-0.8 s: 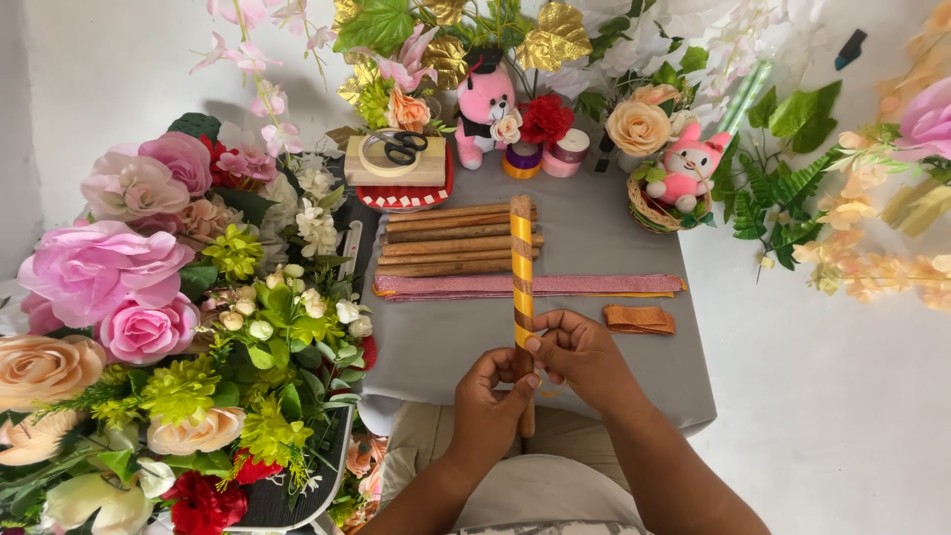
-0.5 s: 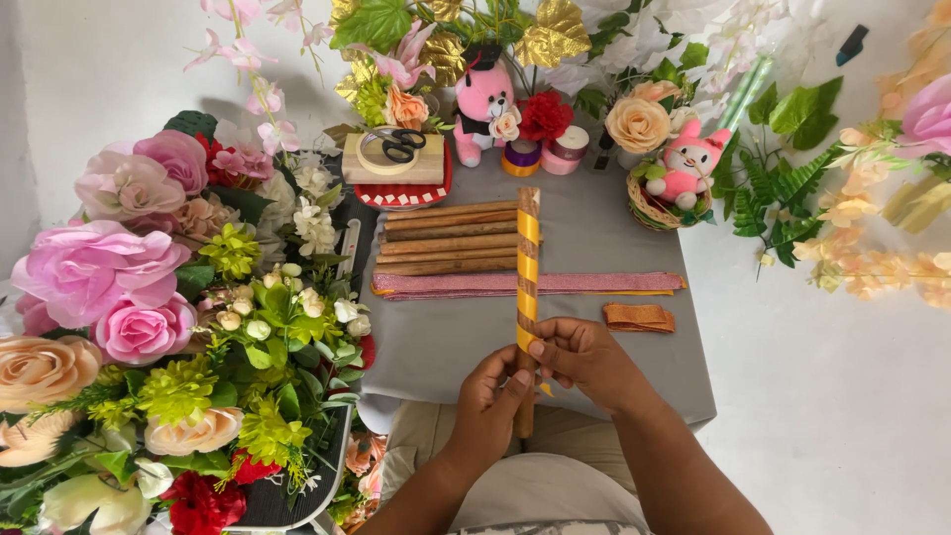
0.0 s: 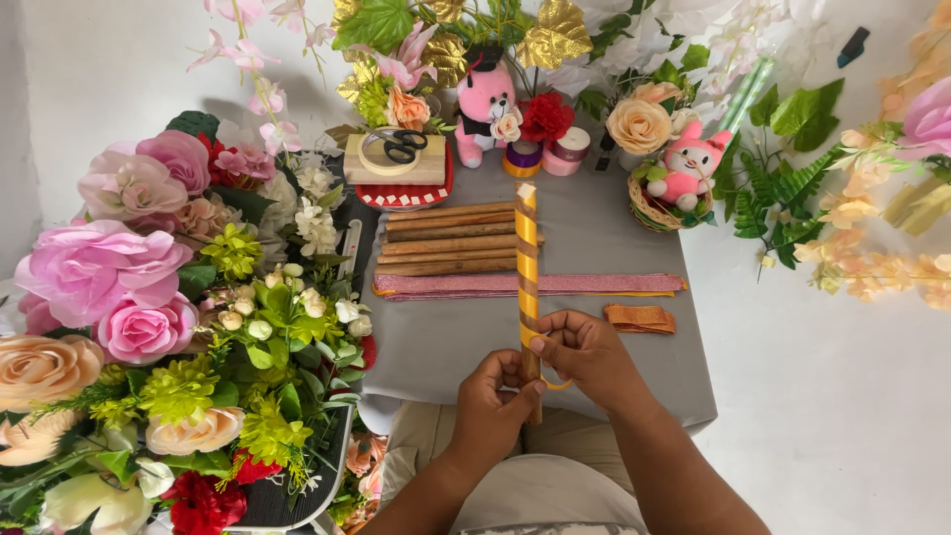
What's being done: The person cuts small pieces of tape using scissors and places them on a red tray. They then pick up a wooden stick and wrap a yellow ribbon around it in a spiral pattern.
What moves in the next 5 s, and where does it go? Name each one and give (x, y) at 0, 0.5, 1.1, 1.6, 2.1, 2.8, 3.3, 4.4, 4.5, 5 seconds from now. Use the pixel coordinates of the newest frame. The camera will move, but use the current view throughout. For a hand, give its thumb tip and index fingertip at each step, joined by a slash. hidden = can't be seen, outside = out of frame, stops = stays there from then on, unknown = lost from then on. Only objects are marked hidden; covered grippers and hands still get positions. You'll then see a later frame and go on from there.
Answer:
wooden stick: (529, 305) (535, 301) (532, 282) (538, 279) (523, 274) (525, 273) (515, 267) (487, 261) (484, 260) (494, 258)
yellow ribbon: (528, 290) (534, 287) (532, 267) (538, 270) (523, 268) (525, 273) (515, 270) (488, 268) (486, 269) (493, 252)
left hand: (540, 383)/(532, 370) (533, 373)/(546, 359) (535, 373)/(540, 360) (546, 386)/(526, 354) (532, 374)/(538, 366) (541, 376)/(528, 364) (530, 368)/(534, 351) (512, 352)/(518, 330) (509, 350)/(517, 331) (511, 353)/(528, 330)
right hand: (532, 341)/(535, 335) (535, 341)/(532, 338) (536, 337)/(527, 328) (534, 340)/(532, 335) (533, 345)/(528, 339) (528, 347)/(529, 339) (532, 349)/(532, 341) (531, 354)/(536, 356) (529, 354)/(535, 358) (527, 365)/(537, 367)

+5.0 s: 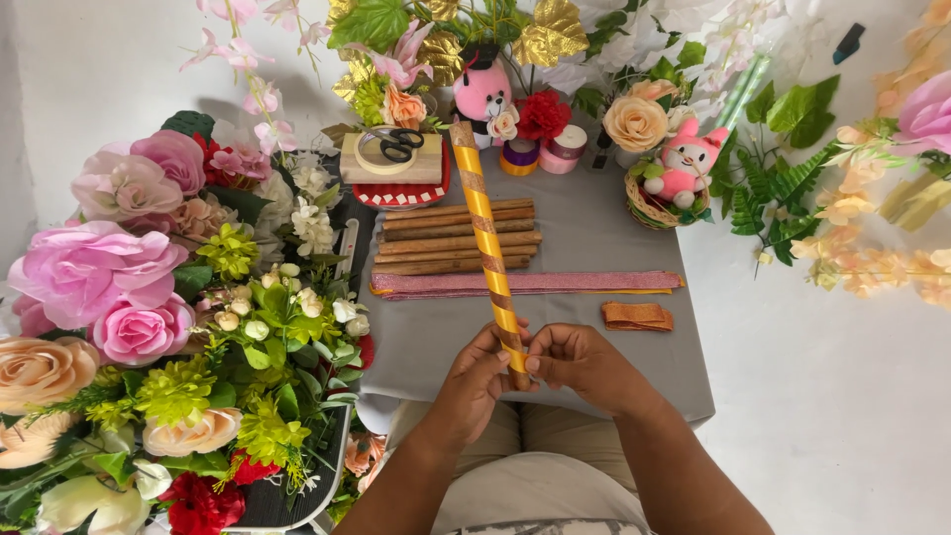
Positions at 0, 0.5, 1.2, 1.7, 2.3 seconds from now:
wooden stick: (492, 257) (472, 269) (471, 272) (398, 292) (373, 291)
yellow ribbon: (490, 251) (470, 263) (468, 266) (398, 292) (373, 291)
left hand: (509, 352)/(526, 329) (517, 355)/(522, 319) (488, 331)/(507, 318) (488, 365)/(460, 303) (451, 344)/(426, 292)
right hand: (526, 364)/(535, 366) (511, 362)/(518, 361) (510, 368)/(516, 371) (490, 360)/(499, 354) (454, 236)/(444, 240)

